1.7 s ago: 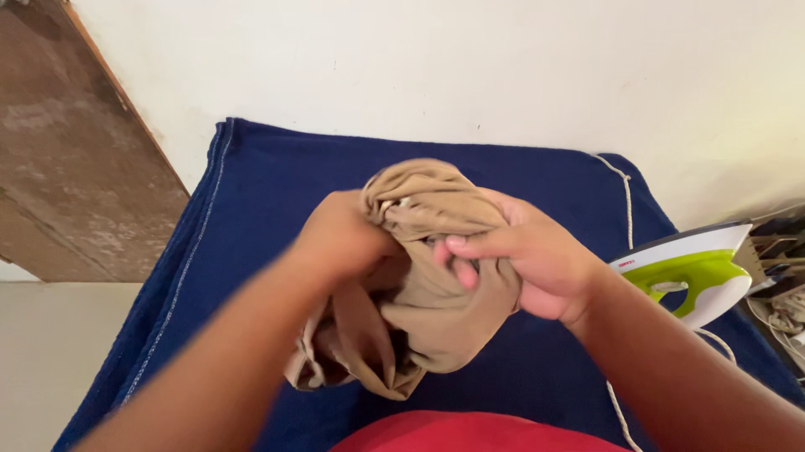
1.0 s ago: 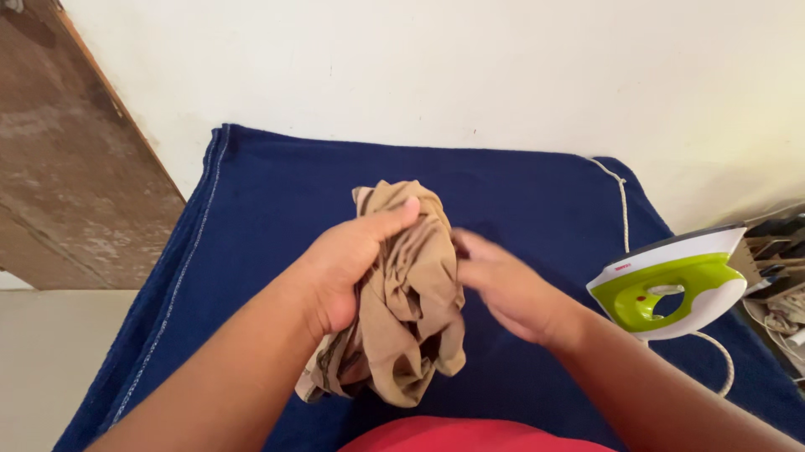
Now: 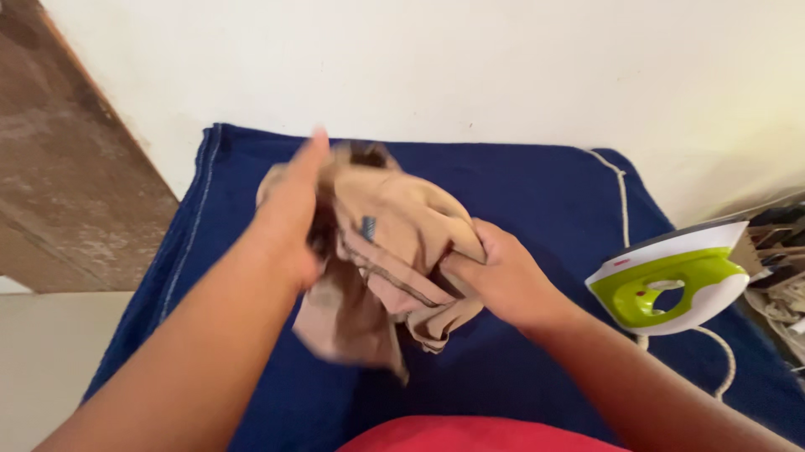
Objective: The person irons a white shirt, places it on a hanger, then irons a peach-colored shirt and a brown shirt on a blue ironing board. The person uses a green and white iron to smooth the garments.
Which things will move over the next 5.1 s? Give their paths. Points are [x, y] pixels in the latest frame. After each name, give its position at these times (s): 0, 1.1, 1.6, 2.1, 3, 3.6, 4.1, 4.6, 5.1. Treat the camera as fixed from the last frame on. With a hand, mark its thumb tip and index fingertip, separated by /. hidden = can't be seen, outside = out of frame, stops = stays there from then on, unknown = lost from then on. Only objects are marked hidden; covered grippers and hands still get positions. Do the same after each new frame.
light brown t-shirt: [384, 251] [423, 264] [415, 289] [454, 242] [397, 265] [406, 269] [384, 145] [415, 214] [420, 233]
left hand: [319, 137]/[362, 165] [347, 201]/[372, 200] [393, 238]/[412, 240] [488, 296]/[461, 272] [301, 189]/[313, 196] [293, 148]/[332, 161] [169, 30]/[170, 28] [418, 279]/[432, 200] [294, 122]/[291, 119]
right hand: [441, 274]/[435, 258] [480, 215]/[482, 198] [472, 226]/[484, 191] [437, 229]/[405, 248] [566, 187]/[562, 167] [510, 306]/[502, 282] [602, 26]/[555, 32] [407, 333]/[403, 292] [530, 287]/[530, 277]

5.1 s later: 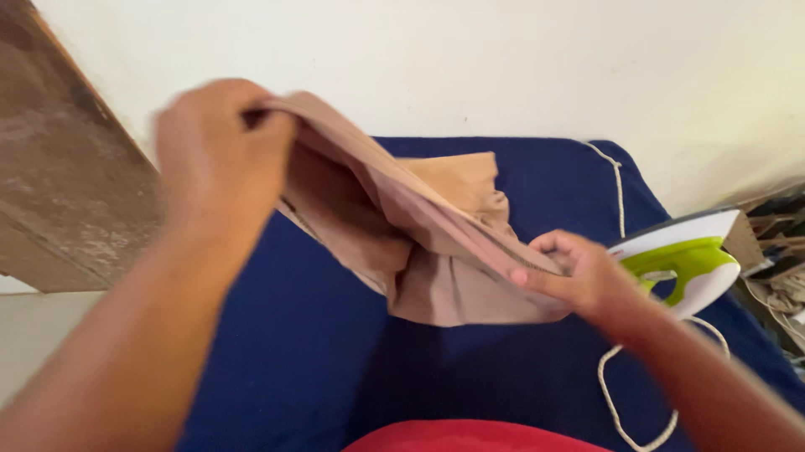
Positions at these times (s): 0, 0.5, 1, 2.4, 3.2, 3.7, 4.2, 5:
light brown t-shirt: [415, 226] [396, 201] [441, 302] [430, 291] [425, 292] [422, 284] [416, 285] [416, 279]
left hand: [278, 114]/[276, 111] [177, 151]/[186, 149] [256, 305]/[254, 310] [237, 409]/[246, 398] [315, 225]/[319, 227] [304, 195]/[313, 202] [329, 248]/[324, 235] [247, 345]/[237, 358]
right hand: [528, 280]/[528, 269] [608, 193]/[590, 185] [571, 299]/[567, 301] [617, 404]/[593, 378] [529, 232]/[522, 230] [532, 220]/[533, 222] [504, 253]/[508, 243] [565, 352]/[565, 356]

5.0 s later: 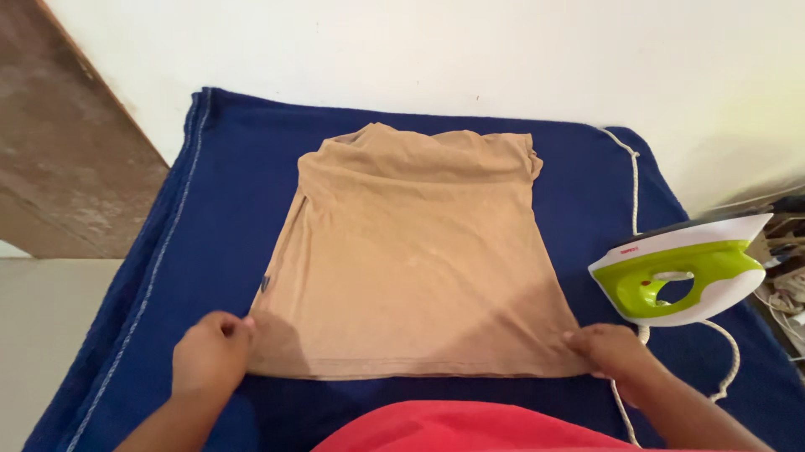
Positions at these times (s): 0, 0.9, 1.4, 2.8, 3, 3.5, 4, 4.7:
light brown t-shirt: [421, 257] [420, 269] [418, 263] [408, 263] [408, 261] [409, 261] [404, 262] [400, 258]
green and white iron: [679, 271] [693, 272] [631, 278] [560, 373] [545, 373] [446, 374] [559, 370] [363, 350]
left hand: [246, 321]/[236, 333] [250, 362]/[215, 365] [258, 357]/[249, 371] [213, 352]/[188, 356] [210, 361]/[202, 355] [232, 342]/[233, 352] [224, 350]/[230, 362] [240, 344]/[231, 338]
right hand: [572, 336]/[570, 340] [657, 296]/[670, 305] [603, 253]/[624, 254] [537, 352]/[554, 330] [522, 348]/[547, 326] [443, 356]/[473, 328] [562, 358]/[597, 340] [390, 345]/[420, 316]

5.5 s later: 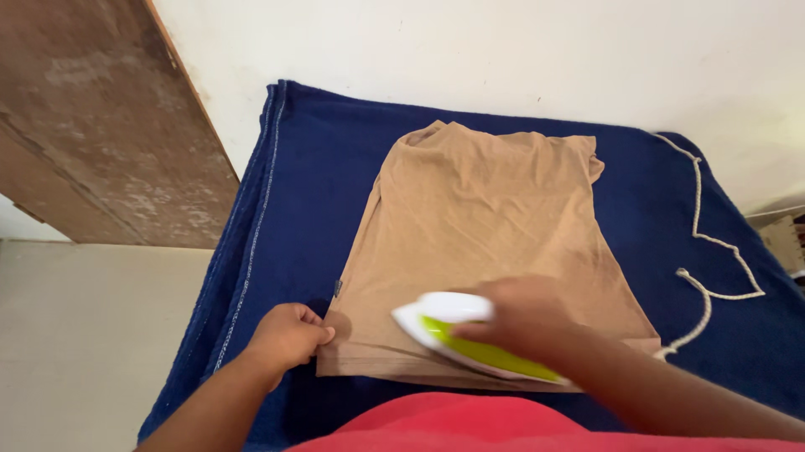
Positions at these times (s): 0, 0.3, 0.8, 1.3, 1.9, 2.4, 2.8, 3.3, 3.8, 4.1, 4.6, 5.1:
light brown t-shirt: [481, 255] [485, 259] [482, 266] [475, 269] [482, 270] [482, 256] [487, 250] [483, 260] [499, 257] [491, 258] [476, 258] [488, 269]
green and white iron: [475, 336] [516, 352] [537, 362] [696, 413] [616, 370] [447, 354] [425, 343] [473, 359] [407, 305] [425, 325] [560, 336] [675, 328]
left hand: [332, 332]/[325, 334] [337, 330]/[330, 333] [331, 336]/[326, 335] [332, 331]/[315, 334] [320, 365]/[304, 363] [311, 358]/[307, 359] [320, 355]/[313, 353] [322, 342]/[301, 352] [344, 300]/[343, 309] [344, 300]/[344, 308] [329, 301]/[337, 310] [426, 336]/[412, 316]
right hand: [456, 337]/[460, 298] [496, 348]/[494, 307] [519, 362]/[539, 322] [692, 404]/[726, 402] [605, 366]/[645, 355] [430, 357]/[457, 324] [397, 335]/[423, 308] [458, 344]/[472, 313] [381, 282]/[414, 276] [402, 299]/[440, 289] [542, 307]/[572, 311] [651, 297]/[698, 304]

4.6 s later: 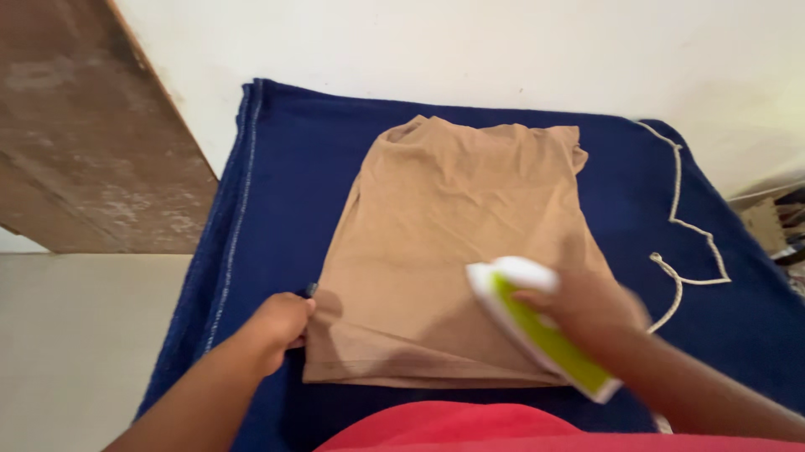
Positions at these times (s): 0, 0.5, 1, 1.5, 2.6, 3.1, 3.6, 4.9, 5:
green and white iron: [538, 324] [653, 308] [616, 278] [616, 278] [664, 353] [653, 337] [606, 275] [554, 272] [603, 276]
left hand: [311, 303]/[320, 312] [406, 332]/[392, 313] [401, 337]/[386, 311] [316, 326]/[300, 339] [308, 315]/[301, 313] [330, 293]/[312, 311] [334, 248]/[322, 256] [332, 236]/[330, 247] [336, 237]/[331, 250]
right hand: [518, 296]/[549, 299] [627, 279]/[674, 283] [658, 333]/[643, 305] [663, 364]/[657, 357] [664, 363]/[665, 326] [635, 309]/[677, 313] [591, 236]/[627, 250] [536, 259]/[548, 239] [579, 258]/[611, 254]

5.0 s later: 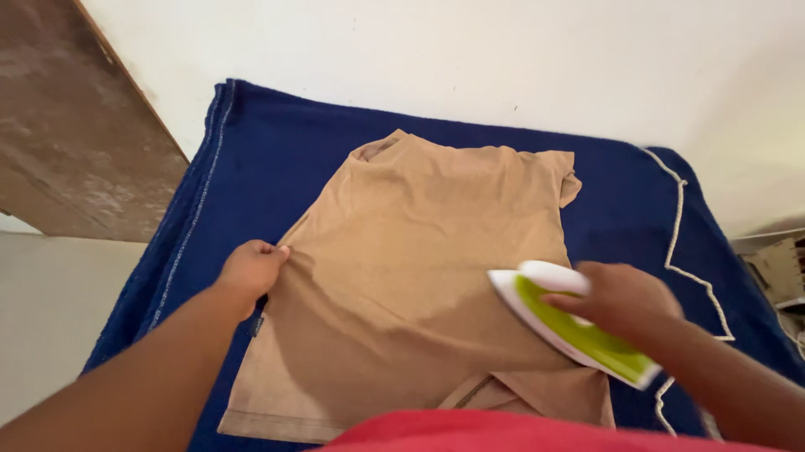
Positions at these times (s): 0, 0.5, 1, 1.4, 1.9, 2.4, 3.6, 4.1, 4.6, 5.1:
light brown t-shirt: [425, 284] [438, 262] [427, 281] [435, 276] [423, 276] [435, 271] [432, 259] [428, 260] [435, 269] [419, 266]
green and white iron: [569, 320] [397, 303] [506, 322] [338, 285] [464, 329] [413, 299] [335, 297] [326, 297] [330, 314] [315, 356]
left hand: [285, 252]/[281, 265] [270, 272]/[260, 278] [274, 269]/[268, 277] [269, 272]/[263, 281] [287, 254]/[274, 259] [312, 218]/[308, 223] [279, 279]/[278, 288] [273, 328]/[252, 313] [256, 359]/[247, 338] [241, 353]/[238, 332]
right hand: [541, 301]/[580, 297] [370, 297]/[404, 272] [470, 304]/[508, 288] [305, 273]/[347, 254] [434, 308]/[476, 300] [392, 296]/[428, 270] [307, 278]/[336, 262] [294, 281]/[328, 271] [292, 296]/[331, 280] [280, 353]/[323, 328]

